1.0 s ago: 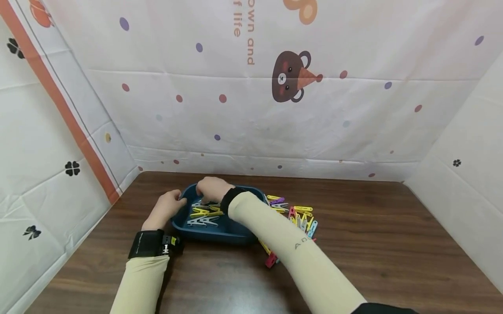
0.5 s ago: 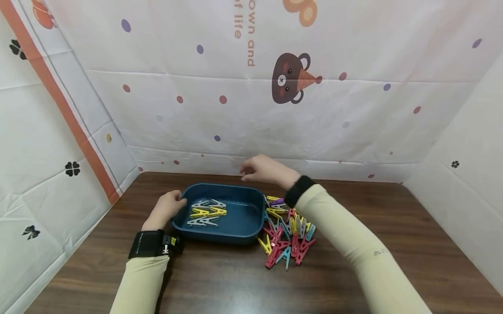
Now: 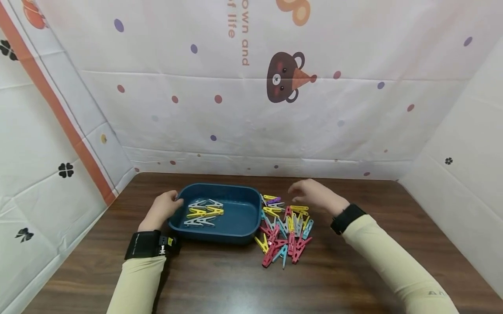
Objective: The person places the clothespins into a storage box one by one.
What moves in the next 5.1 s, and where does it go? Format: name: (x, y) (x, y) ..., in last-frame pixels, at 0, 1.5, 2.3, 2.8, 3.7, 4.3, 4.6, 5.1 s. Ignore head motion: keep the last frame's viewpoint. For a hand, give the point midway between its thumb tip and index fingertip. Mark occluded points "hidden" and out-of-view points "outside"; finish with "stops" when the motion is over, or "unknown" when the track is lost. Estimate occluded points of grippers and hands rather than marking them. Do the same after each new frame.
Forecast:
yellow clothespin: (299, 208) (296, 199) (232, 191) (225, 205) (230, 206) stops
right hand: (293, 198) (296, 201) (232, 191) (228, 205) unknown

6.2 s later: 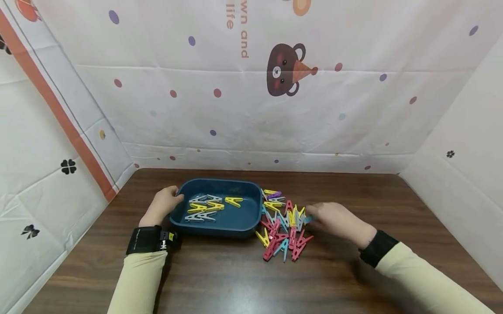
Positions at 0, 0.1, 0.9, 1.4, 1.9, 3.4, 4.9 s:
teal clothespin: (309, 219) (298, 204) hidden hidden hidden (236, 206) (236, 206)
red clothespin: (304, 241) (304, 241) hidden hidden hidden (302, 238) (219, 185)
right hand: (311, 224) (298, 208) unknown

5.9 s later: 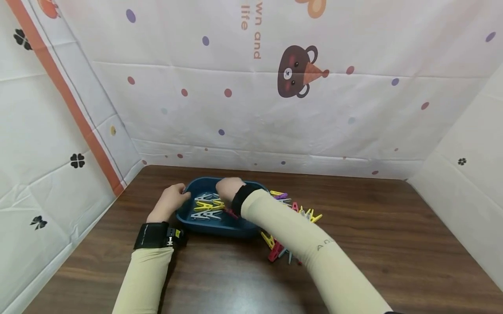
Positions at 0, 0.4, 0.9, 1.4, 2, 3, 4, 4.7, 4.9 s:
yellow clothespin: (316, 218) (316, 218) (316, 218) (314, 219) (320, 219) (226, 192) hidden (227, 217) (227, 217)
right hand: (227, 205) (248, 186) (310, 205) (317, 219) (322, 221) (235, 195) unknown

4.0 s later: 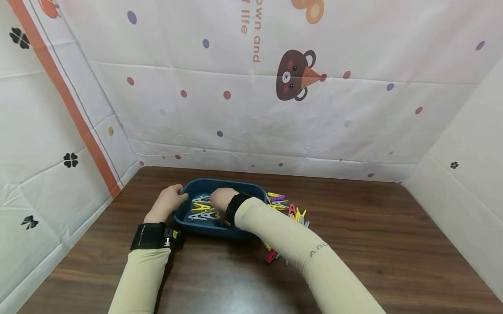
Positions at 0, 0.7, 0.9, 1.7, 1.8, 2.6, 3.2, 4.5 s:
grey clothespin: (304, 225) (304, 225) (304, 225) (304, 230) (304, 230) (234, 201) hidden (215, 224)

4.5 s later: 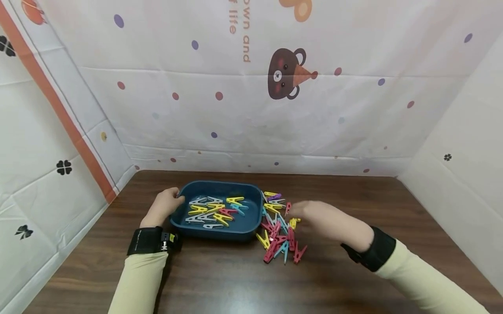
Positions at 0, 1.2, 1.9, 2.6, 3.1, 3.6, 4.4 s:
red clothespin: (299, 253) (294, 237) (232, 202) (240, 207) (245, 209) stops
right hand: (291, 231) (296, 241) (233, 201) unknown

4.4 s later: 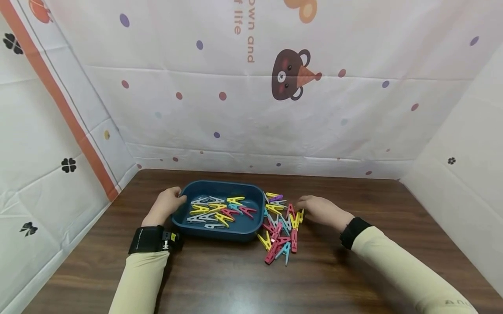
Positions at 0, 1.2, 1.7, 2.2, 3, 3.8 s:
yellow clothespin: (300, 215) (243, 204) (243, 210) (243, 216) stops
right hand: (301, 216) (243, 201) unknown

